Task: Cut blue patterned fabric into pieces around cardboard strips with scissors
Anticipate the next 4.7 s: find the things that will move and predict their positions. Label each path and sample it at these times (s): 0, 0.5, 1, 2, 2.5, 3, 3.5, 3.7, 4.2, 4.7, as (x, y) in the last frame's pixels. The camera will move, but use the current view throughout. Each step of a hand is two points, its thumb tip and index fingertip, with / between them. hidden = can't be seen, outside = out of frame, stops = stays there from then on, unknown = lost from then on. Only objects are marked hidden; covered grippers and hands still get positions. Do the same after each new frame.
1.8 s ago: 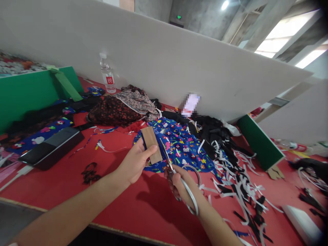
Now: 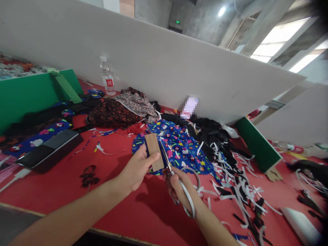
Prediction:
brown cardboard strip: (154, 152) (155, 152) (157, 154) (157, 155) (157, 155) (158, 157) (160, 159) (160, 159) (161, 161) (162, 162)
small blue patterned fabric rectangle: (160, 152) (161, 153) (163, 154) (163, 155) (164, 156) (165, 158) (167, 161) (167, 162) (168, 163) (170, 165)
left hand: (161, 151)/(160, 143) (162, 152)/(162, 143) (164, 155)/(164, 145) (164, 155)/(164, 146) (164, 156)/(164, 146) (165, 158)/(165, 149) (166, 161)/(166, 152) (167, 160)/(167, 151) (168, 163)/(169, 153) (169, 164)/(169, 154)

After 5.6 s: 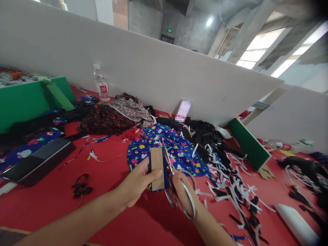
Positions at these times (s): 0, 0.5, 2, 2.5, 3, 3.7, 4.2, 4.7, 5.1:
large metal scissors: (173, 176) (175, 175) (153, 158) (160, 157) (182, 154) (178, 156) (183, 157) stops
brown cardboard strip: (157, 168) (156, 167) (150, 150) (154, 147) (179, 151) (175, 151) (179, 154) hidden hidden
small blue patterned fabric rectangle: (165, 170) (163, 168) (146, 159) (133, 151) (100, 147) stops
large blue patterned fabric piece: (173, 161) (173, 161) (173, 161) (173, 161) (173, 161) (173, 161) (159, 163) (160, 165) (158, 167)
left hand: (164, 170)/(165, 159) (162, 167)/(163, 157) (150, 153)/(150, 154) (136, 142)/(140, 145) (142, 150)/(141, 141) (131, 136)/(133, 134) (145, 150)/(142, 151) (164, 185)/(167, 180) (131, 154)/(129, 158)
right hand: (175, 172)/(167, 182) (176, 171)/(168, 178) (153, 164)/(154, 156) (155, 163)/(161, 154) (180, 159)/(184, 151) (178, 161)/(182, 154) (183, 163)/(187, 155) stops

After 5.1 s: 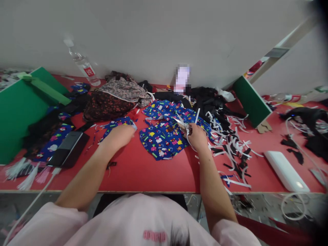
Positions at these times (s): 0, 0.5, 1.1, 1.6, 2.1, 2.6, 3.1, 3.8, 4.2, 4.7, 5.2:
large metal scissors: (186, 127) (186, 128) (189, 125) (186, 128) (174, 136) (172, 179) (159, 175) (155, 168) (155, 168) (153, 170) (154, 171)
brown cardboard strip: hidden hidden (184, 122) (182, 125) (182, 131) stops
large blue patterned fabric piece: (162, 140) (163, 141) (164, 140) (160, 136) (156, 136) (157, 137) stops
left hand: (137, 134)/(136, 138) (147, 151)/(148, 154) (151, 146)/(142, 146) (140, 131)/(140, 132) (148, 152)/(148, 146) (147, 150)/(149, 146) (145, 150)/(143, 148) (145, 150)/(141, 149) (145, 151)/(141, 151) stops
right hand: (186, 133)/(189, 126) (186, 133)/(189, 126) (189, 130)/(191, 123) (182, 132)/(188, 127) (171, 137)/(169, 138) (174, 169)/(173, 191) (161, 162)/(154, 181) (160, 157)/(149, 176) (160, 160)/(150, 176) (157, 162)/(150, 180) (156, 163)/(150, 181)

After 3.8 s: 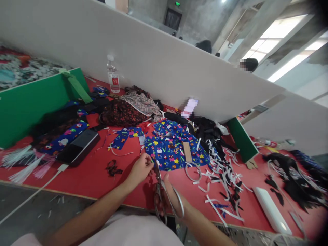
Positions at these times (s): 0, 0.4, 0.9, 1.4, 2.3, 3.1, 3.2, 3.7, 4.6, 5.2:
large metal scissors: (160, 183) (161, 184) (161, 185) (161, 186) (161, 187) (160, 182) (160, 182) (159, 180) (158, 176) (158, 172)
right hand: (168, 173)/(153, 191) (167, 175)/(154, 191) (167, 177)/(154, 195) (166, 178)/(154, 196) (166, 178)/(155, 197) (166, 174)/(155, 193) (165, 175)/(155, 192) (164, 171)/(154, 189) (161, 169)/(154, 183) (162, 165)/(154, 181)

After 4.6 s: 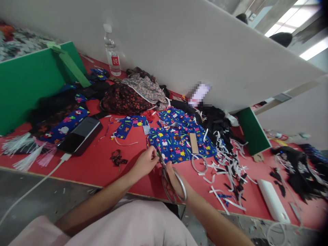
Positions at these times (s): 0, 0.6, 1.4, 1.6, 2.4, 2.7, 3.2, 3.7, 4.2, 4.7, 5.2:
large metal scissors: (165, 167) (164, 164) (165, 161) (163, 161) (165, 159) stops
left hand: (158, 157)/(155, 157) (157, 157)/(155, 157) (157, 159)/(156, 158) (157, 159)/(155, 158) (157, 159)/(155, 158) (157, 159)/(155, 158) (157, 160)/(155, 159) (157, 154)/(154, 153) (157, 140)/(154, 145) stops
right hand: (168, 161)/(159, 174) (168, 157)/(160, 173) (168, 153)/(163, 172) (167, 153)/(163, 171) (168, 151)/(163, 168) (167, 151)/(161, 168) (167, 149)/(163, 170) (169, 150)/(165, 167) (169, 152)/(165, 170) (170, 149)/(159, 163) (169, 150)/(158, 163)

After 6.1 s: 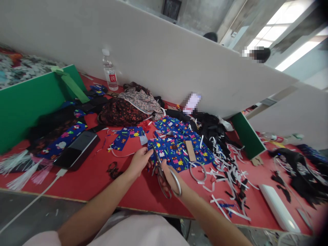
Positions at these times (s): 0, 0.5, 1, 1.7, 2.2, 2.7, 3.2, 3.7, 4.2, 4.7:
large metal scissors: (161, 166) (161, 166) (160, 165) (160, 162) (160, 162) (160, 161) (159, 159) (159, 159) (179, 163) (186, 165)
large blue patterned fabric piece: (169, 153) (169, 153) (169, 153) (169, 153) (169, 153) (169, 154) (169, 154) (169, 154) (166, 160) (172, 165)
left hand: (154, 150)/(153, 154) (154, 151)/(153, 154) (155, 152)/(154, 154) (155, 152)/(155, 153) (157, 154)/(157, 155) (157, 156)/(158, 158) (157, 157)/(157, 160) (158, 160)/(158, 163) (148, 140)/(145, 144) (161, 158)/(158, 155)
right hand: (165, 159)/(156, 174) (162, 160)/(157, 172) (162, 158)/(157, 172) (159, 156)/(157, 171) (161, 156)/(159, 172) (162, 155)/(159, 171) (162, 154)/(159, 171) (161, 153)/(160, 169) (175, 168)/(182, 164) (185, 172)/(189, 166)

